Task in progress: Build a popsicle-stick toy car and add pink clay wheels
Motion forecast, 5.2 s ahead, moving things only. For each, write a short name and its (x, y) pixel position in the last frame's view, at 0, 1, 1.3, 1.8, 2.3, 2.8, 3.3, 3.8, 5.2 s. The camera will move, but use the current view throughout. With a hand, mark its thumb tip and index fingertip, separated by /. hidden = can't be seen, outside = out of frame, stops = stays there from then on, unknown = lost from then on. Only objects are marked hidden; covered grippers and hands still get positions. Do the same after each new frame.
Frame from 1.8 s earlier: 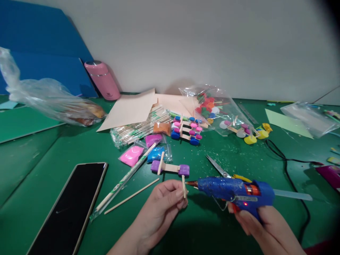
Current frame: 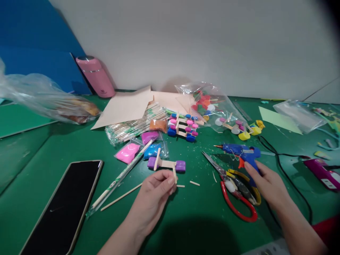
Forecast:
short wooden stick: (174, 174) (174, 172) (174, 173) (177, 175) (179, 178) (182, 181) stops
short wooden stick: (180, 186) (183, 195) (184, 198) (187, 180) (208, 165) (186, 178) stops
left hand: (177, 176)/(175, 183) (176, 178)/(174, 180) (176, 177)/(174, 181) (178, 179)/(177, 183) (181, 180)/(178, 187) (184, 184)/(181, 189) stops
right hand: (244, 165)/(242, 164) (188, 196)/(183, 198) (190, 201)/(187, 204) (189, 177)/(190, 182) (208, 162)/(212, 165) (186, 173)/(189, 178) (184, 175)/(187, 178) (184, 174)/(186, 178) (181, 185)/(187, 185)

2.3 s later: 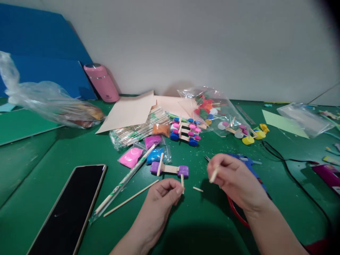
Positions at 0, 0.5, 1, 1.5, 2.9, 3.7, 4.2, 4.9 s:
short wooden stick: (183, 184) (186, 188) (186, 189) stops
short wooden stick: (214, 175) (191, 186) (189, 186) (189, 186) (188, 186) (189, 187) stops
left hand: (184, 187)/(181, 193) (188, 191)/(185, 196) (188, 193)/(185, 198) (187, 191)/(185, 197) (188, 192)/(185, 197) (189, 193)/(186, 200) stops
right hand: (213, 169)/(217, 172) (190, 180)/(193, 184) (188, 181)/(191, 184) (188, 180)/(190, 185) (185, 192)/(191, 192) (188, 192)/(192, 196) (188, 192)/(193, 196) (191, 185)/(185, 184)

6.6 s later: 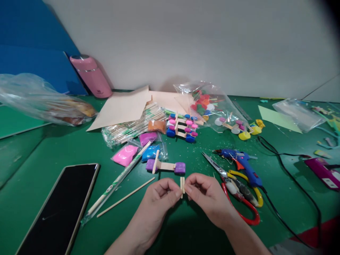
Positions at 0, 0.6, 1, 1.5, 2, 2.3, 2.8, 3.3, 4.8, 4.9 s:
short wooden stick: (181, 187) (181, 187) (186, 196) (188, 190) (188, 190) (189, 190) (180, 179) (179, 178) (183, 189) (183, 189)
short wooden stick: (184, 185) (184, 185) (188, 194) (191, 192) (191, 191) (191, 192) (182, 178) (182, 177) (184, 191) (184, 191)
left hand: (184, 191)/(179, 197) (183, 190)/(179, 197) (187, 199)/(188, 204) (186, 195)/(184, 205) (186, 194)/(185, 204) (187, 196)/(186, 204) (180, 184)/(179, 194) (180, 183)/(179, 191) (186, 191)/(186, 201) (186, 192)/(186, 201)
right hand: (183, 187)/(186, 195) (186, 184)/(186, 190) (186, 196)/(179, 194) (190, 195)/(184, 191) (190, 194)/(184, 193) (190, 193)/(184, 194) (202, 179)/(199, 178) (196, 186)/(197, 192) (188, 181)/(190, 194) (188, 182)/(190, 194)

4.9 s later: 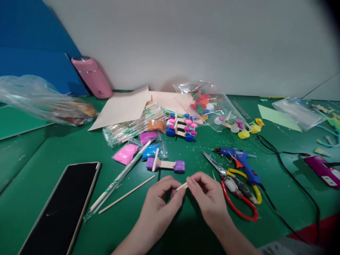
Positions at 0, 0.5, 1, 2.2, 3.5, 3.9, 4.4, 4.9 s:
blue hot glue gun: (240, 157) (240, 157) (240, 157) (240, 157) (240, 157) (240, 157) (249, 172) (248, 186)
left hand: (185, 188)/(185, 198) (184, 188)/(183, 201) (183, 186)/(186, 193) (182, 183)/(180, 196) (181, 181)/(179, 193) (182, 182)/(182, 193) (181, 187)/(186, 190) (179, 192)/(187, 189)
right hand: (187, 179)/(189, 191) (187, 180)/(190, 193) (191, 176)/(190, 187) (192, 188)/(198, 201) (247, 169)/(253, 163) (244, 168)/(245, 164) (256, 191)/(255, 200) (252, 209)/(258, 219)

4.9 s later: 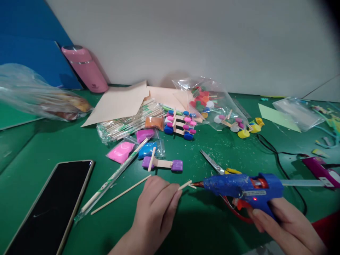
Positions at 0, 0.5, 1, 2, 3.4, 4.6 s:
blue hot glue gun: (250, 190) (244, 188) (243, 187) (243, 190) (240, 186) (241, 185)
left hand: (176, 193)/(185, 192) (178, 195)/(186, 193) (178, 196)/(186, 195) (178, 195)/(186, 193) (177, 188)/(184, 190) (177, 186)/(185, 188)
right hand: (251, 213)/(257, 223) (244, 211)/(234, 201) (246, 210)/(245, 212) (244, 213)/(238, 205) (241, 207)/(237, 206) (242, 208)/(240, 208)

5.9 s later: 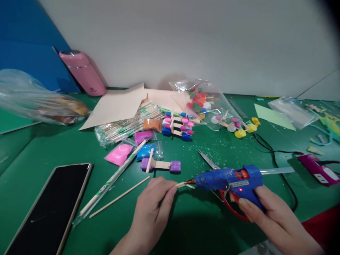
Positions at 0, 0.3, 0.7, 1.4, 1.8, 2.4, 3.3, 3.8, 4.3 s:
blue hot glue gun: (236, 181) (231, 181) (236, 180) (240, 180) (242, 179) (245, 170) (240, 157) stops
short wooden stick: (182, 185) (180, 186) (182, 185) (183, 185) (183, 184) (185, 184) (184, 184) (186, 189) (187, 190)
short wooden stick: (190, 186) (190, 186) (190, 186) (190, 186) (190, 186) (190, 186) (190, 186) (194, 182) (197, 178)
left hand: (175, 187)/(181, 189) (175, 187)/(182, 190) (174, 187)/(180, 189) (175, 188)/(180, 191) (175, 187)/(181, 190) (176, 188)/(182, 191) (176, 183)/(179, 194) (177, 186)/(180, 198) (179, 187)/(181, 199)
right hand: (239, 204)/(236, 201) (234, 202)/(237, 211) (239, 202)/(241, 208) (242, 199)/(252, 213) (245, 200)/(251, 210) (247, 187)/(252, 200) (202, 186)/(198, 183) (202, 182)/(196, 185) (202, 179)/(196, 180)

